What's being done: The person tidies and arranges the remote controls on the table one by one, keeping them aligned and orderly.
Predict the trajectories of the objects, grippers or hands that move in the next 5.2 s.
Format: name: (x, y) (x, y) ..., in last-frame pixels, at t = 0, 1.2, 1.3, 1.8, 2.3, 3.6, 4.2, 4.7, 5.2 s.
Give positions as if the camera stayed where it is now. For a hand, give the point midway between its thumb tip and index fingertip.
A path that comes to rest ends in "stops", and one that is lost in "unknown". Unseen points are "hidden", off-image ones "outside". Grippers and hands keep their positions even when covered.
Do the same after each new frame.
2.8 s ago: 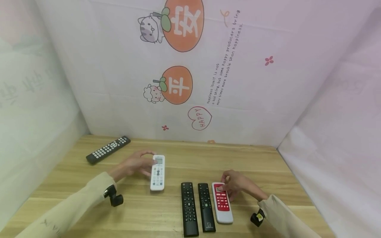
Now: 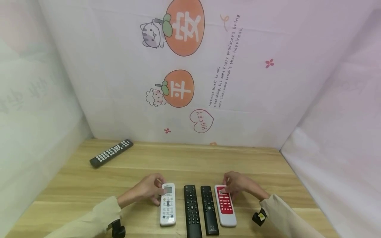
black remote with white buttons: (111, 153) (111, 153) (111, 153) (111, 153) (111, 153) (117, 157) (119, 159) (119, 163) (123, 168)
left hand: (169, 189) (154, 163) (152, 161) (141, 145) (131, 142) (121, 155) (122, 155) (122, 158) (126, 164)

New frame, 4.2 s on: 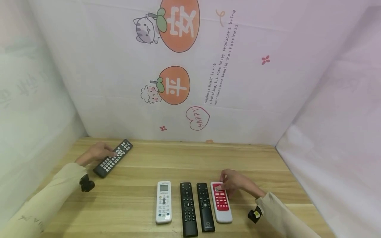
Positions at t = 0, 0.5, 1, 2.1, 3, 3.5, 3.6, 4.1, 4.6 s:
black remote with white buttons: (113, 158) (114, 162) (118, 167) (128, 177) (132, 181) (133, 187) (134, 188) (136, 195) (136, 201)
left hand: (117, 154) (117, 156) (121, 162) (130, 170) (135, 172) (136, 176) (137, 177) (139, 185) (137, 191)

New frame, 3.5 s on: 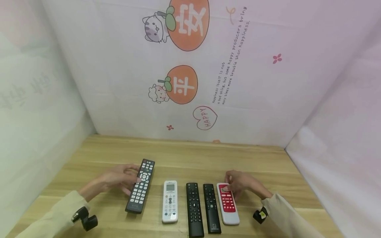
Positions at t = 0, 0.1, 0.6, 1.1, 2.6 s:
black remote with white buttons: (141, 186) (141, 187) (143, 194) (143, 200) (141, 201)
left hand: (143, 175) (144, 175) (145, 184) (144, 190) (142, 190)

